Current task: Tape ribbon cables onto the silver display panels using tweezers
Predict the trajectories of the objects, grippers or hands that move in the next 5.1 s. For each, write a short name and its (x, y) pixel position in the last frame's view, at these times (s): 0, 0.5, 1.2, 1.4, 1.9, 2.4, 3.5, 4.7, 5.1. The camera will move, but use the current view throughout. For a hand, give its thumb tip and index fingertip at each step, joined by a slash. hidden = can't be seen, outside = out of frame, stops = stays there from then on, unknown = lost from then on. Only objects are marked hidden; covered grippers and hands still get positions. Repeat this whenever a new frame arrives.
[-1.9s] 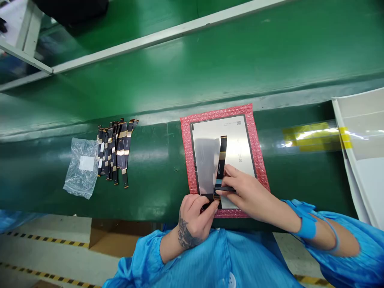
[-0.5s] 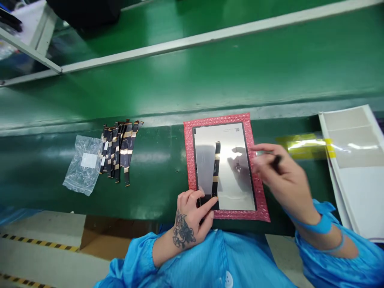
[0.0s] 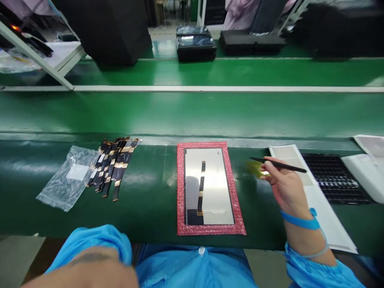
black tweezers: (279, 165) (284, 165) (282, 169) (282, 170) (306, 182) (231, 211) (227, 214) stops
small yellow tape piece: hidden hidden hidden hidden (274, 175) (202, 212) stops
right hand: (266, 161)/(263, 160) (270, 162)/(272, 162) (273, 168)/(271, 169) (273, 167)/(272, 169) (298, 176)/(300, 177) (223, 209)/(227, 208) (217, 211)/(223, 212) stops

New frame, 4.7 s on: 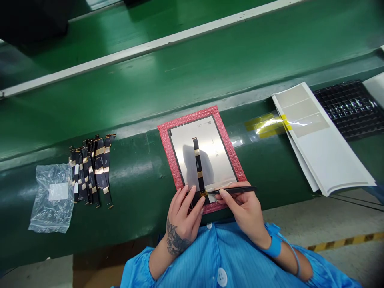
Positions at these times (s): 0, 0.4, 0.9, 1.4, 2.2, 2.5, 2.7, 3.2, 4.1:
black tweezers: (234, 190) (234, 189) (234, 190) (233, 190) (238, 188) (238, 188) (239, 189) (238, 189) (250, 181)
left hand: (198, 207)/(203, 199) (197, 209)/(204, 201) (200, 206)/(204, 194) (200, 205)/(206, 193) (198, 207)/(202, 194) (203, 207)/(204, 192) (206, 205)/(206, 190) (206, 205)/(209, 192) (206, 210)/(204, 190)
right hand: (221, 191)/(228, 188) (221, 190)/(227, 187) (220, 191)/(228, 187) (221, 190)/(228, 187) (226, 188)/(229, 184) (227, 188)/(229, 184) (228, 189)/(229, 185) (227, 190)/(228, 186) (241, 182)/(246, 176)

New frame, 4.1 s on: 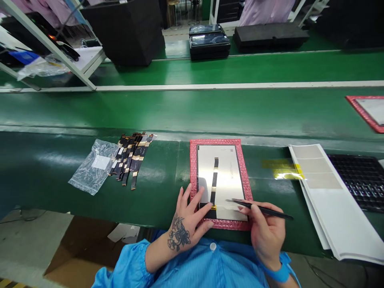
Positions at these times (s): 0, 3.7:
black tweezers: (260, 208) (249, 192)
left hand: (212, 223)/(214, 204) (160, 165)/(158, 170)
right hand: (252, 205)/(256, 203) (240, 181)/(233, 186)

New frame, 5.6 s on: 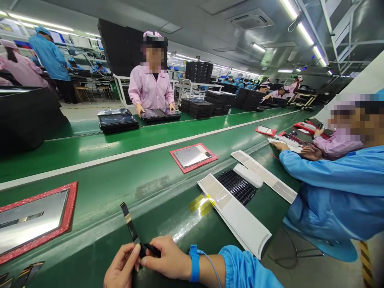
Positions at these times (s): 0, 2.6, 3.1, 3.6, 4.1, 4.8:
black tweezers: (152, 250) (186, 188) outside (177, 276) (169, 276) (166, 284)
silver display panel on pink bubble wrap: (193, 156) (164, 187) (160, 265) stops
black ribbon cable: (131, 228) (113, 239) (102, 279) (165, 259) (162, 260) (157, 264)
left hand: (140, 250)/(138, 248) (114, 256)/(117, 257) outside outside outside outside
right hand: (137, 273)/(150, 262) (173, 191)/(184, 195) outside outside outside outside

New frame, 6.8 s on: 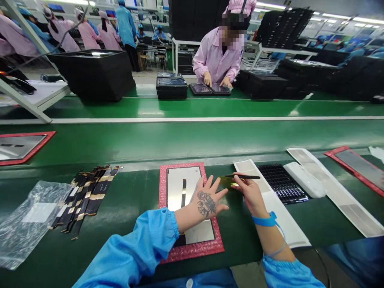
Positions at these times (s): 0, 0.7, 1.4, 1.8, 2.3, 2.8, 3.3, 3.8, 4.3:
black tweezers: (243, 177) (236, 180) (250, 190) (208, 225) (205, 226) (205, 227) (206, 226) (206, 227) (217, 225)
small yellow tape piece: hidden (223, 184) (231, 189) (186, 234) (182, 231) stops
left hand: (228, 210)/(226, 191) (225, 211)/(221, 192) (223, 216)/(222, 190) (165, 237)/(169, 218) (170, 240)/(174, 225) (170, 240)/(175, 224) (168, 242)/(175, 235) (176, 246)/(182, 233) (177, 246)/(183, 233)
right hand: (233, 176)/(233, 174) (227, 180)/(231, 180) (241, 187)/(246, 188) (199, 224)/(207, 223) (195, 225)/(204, 225) (195, 225)/(204, 225) (195, 226)/(203, 226) (195, 226)/(203, 226) (205, 223)/(213, 223)

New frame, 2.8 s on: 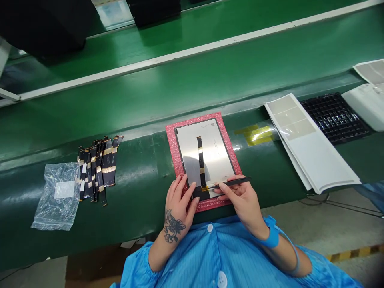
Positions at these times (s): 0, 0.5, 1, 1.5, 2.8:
black tweezers: (232, 182) (233, 182) (232, 183) (246, 181) (259, 177)
left hand: (194, 197)/(196, 183) (192, 198)/(199, 192) (201, 200)/(205, 189) (202, 200)/(206, 189) (191, 205)/(187, 185)
right hand: (220, 184)/(228, 180) (220, 184)/(228, 181) (220, 185)/(228, 181) (232, 180)/(240, 178) (245, 177)/(249, 172)

